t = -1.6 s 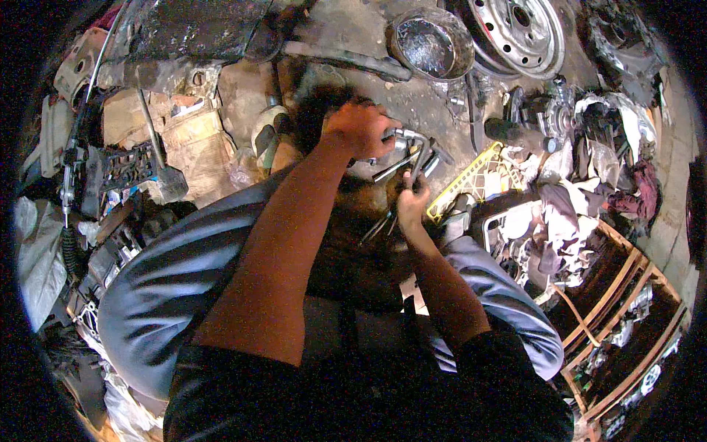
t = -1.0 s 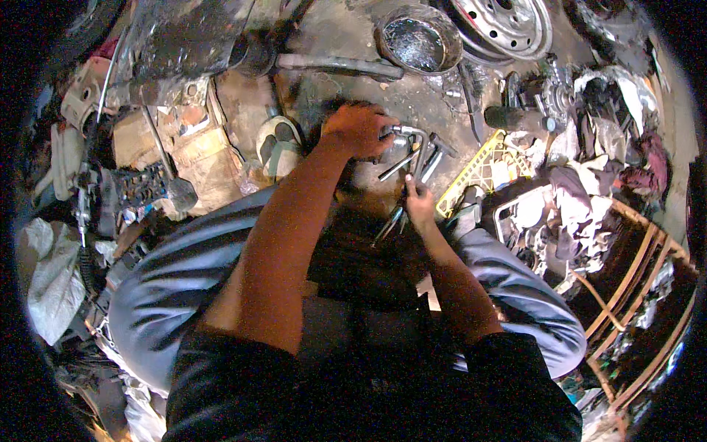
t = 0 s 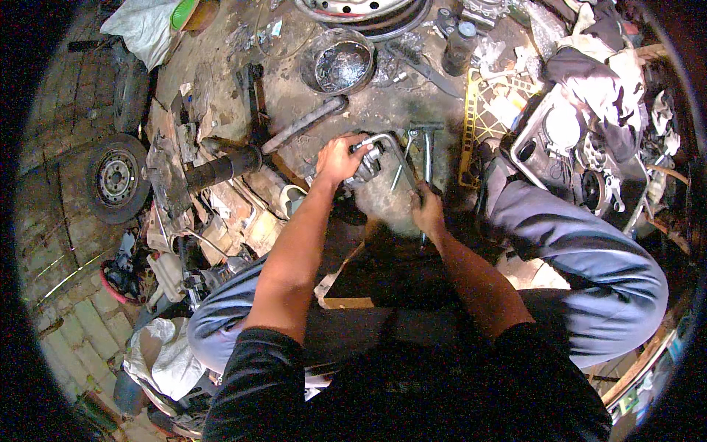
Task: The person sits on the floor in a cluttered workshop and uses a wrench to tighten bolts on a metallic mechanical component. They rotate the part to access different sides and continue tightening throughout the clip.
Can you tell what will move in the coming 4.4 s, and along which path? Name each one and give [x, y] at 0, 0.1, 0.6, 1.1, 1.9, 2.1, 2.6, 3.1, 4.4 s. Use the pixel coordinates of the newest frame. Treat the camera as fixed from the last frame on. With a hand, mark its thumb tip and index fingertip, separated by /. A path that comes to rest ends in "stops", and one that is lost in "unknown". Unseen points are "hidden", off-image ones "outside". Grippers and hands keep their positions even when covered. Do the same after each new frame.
L-shaped socket wrench: [407, 170] [414, 170] [406, 164] [418, 164] [442, 166] [460, 148] [427, 107] [443, 165] [429, 162]
left hand: [371, 147]/[364, 139] [371, 147]/[363, 138] [371, 148]/[363, 140] [371, 147]/[365, 139] [380, 145]/[372, 137] [383, 143]/[370, 141] [385, 141]/[370, 140] [383, 144]/[371, 139] [366, 123]/[360, 118]
right hand: [413, 194]/[418, 188] [418, 190]/[423, 185] [403, 159]/[406, 165] [415, 162]/[414, 157] [424, 146]/[412, 139] [428, 131]/[419, 138] [396, 119]/[399, 123] [410, 143]/[423, 133] [422, 181]/[428, 179]

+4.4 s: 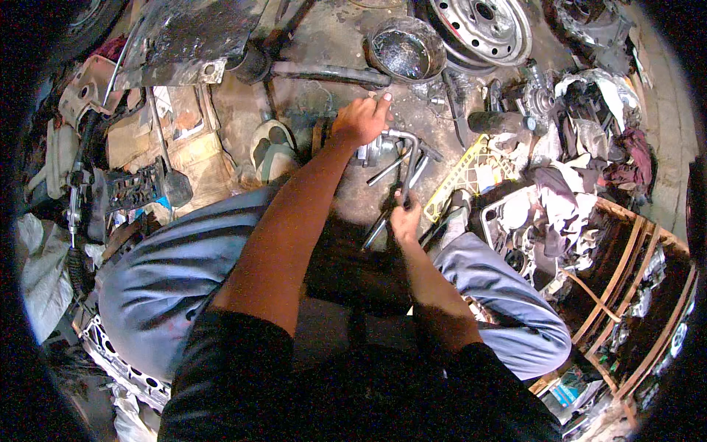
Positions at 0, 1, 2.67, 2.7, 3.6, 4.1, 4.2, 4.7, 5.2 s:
L-shaped socket wrench: [409, 179] [429, 188] [422, 193] [418, 191] [389, 179] [394, 169] [399, 173] [400, 170] [425, 189]
left hand: [390, 115]/[382, 106] [388, 103]/[380, 118] [393, 116]/[378, 120] [391, 115]/[378, 119] [365, 105]/[363, 115] [366, 105]/[365, 115] [367, 105]/[366, 114] [371, 113]/[369, 115] [386, 135]/[379, 129]
right hand: [394, 192]/[397, 192] [429, 196]/[430, 177] [419, 205]/[427, 168] [414, 210]/[425, 175] [382, 177]/[385, 176] [395, 155]/[391, 154] [403, 157]/[396, 157] [400, 161]/[403, 149] [416, 142]/[412, 145]

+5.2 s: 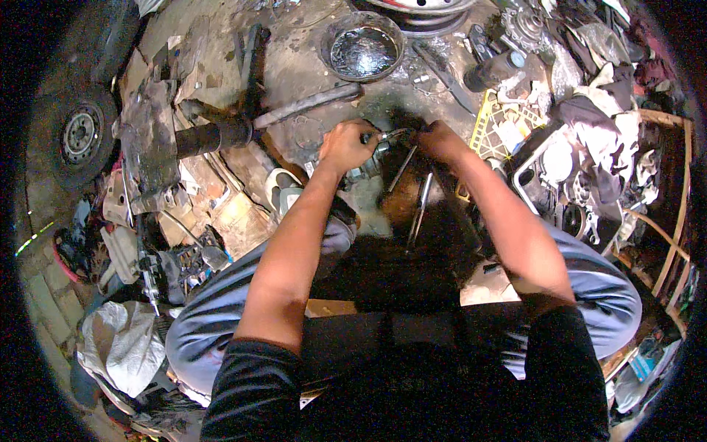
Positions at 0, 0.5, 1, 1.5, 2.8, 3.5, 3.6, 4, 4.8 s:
L-shaped socket wrench: [440, 177] [448, 123] [458, 156] [418, 162] [426, 169] [448, 167] [462, 169] [449, 176] [453, 156]
left hand: [379, 140]/[373, 135] [385, 137]/[375, 133] [391, 144]/[378, 136] [392, 145]/[379, 136] [390, 136]/[385, 131] stops
right hand: [411, 133]/[411, 136] [409, 124]/[415, 138] [415, 131]/[427, 141] [408, 148]/[422, 147] [428, 204]/[429, 196] [439, 185]/[444, 186] [451, 184]/[455, 184] [463, 190]/[455, 181] [466, 159]/[456, 163]

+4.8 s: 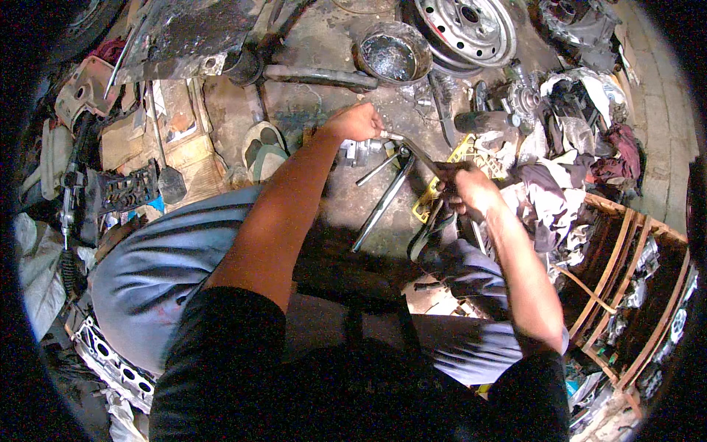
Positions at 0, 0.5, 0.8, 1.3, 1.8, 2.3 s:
L-shaped socket wrench: [439, 172] [437, 147] [426, 178] [393, 181] [395, 171] [383, 171]
left hand: [377, 135]/[376, 128] [379, 135]/[378, 130] [381, 135]/[379, 129] [377, 127]/[379, 127] [370, 116]/[359, 118] [340, 117]/[329, 121]
right hand: [450, 178]/[438, 179] [436, 144]/[433, 152] [431, 180]/[434, 176] [381, 215]/[401, 192] [384, 189]/[385, 184] [378, 129]/[377, 133]

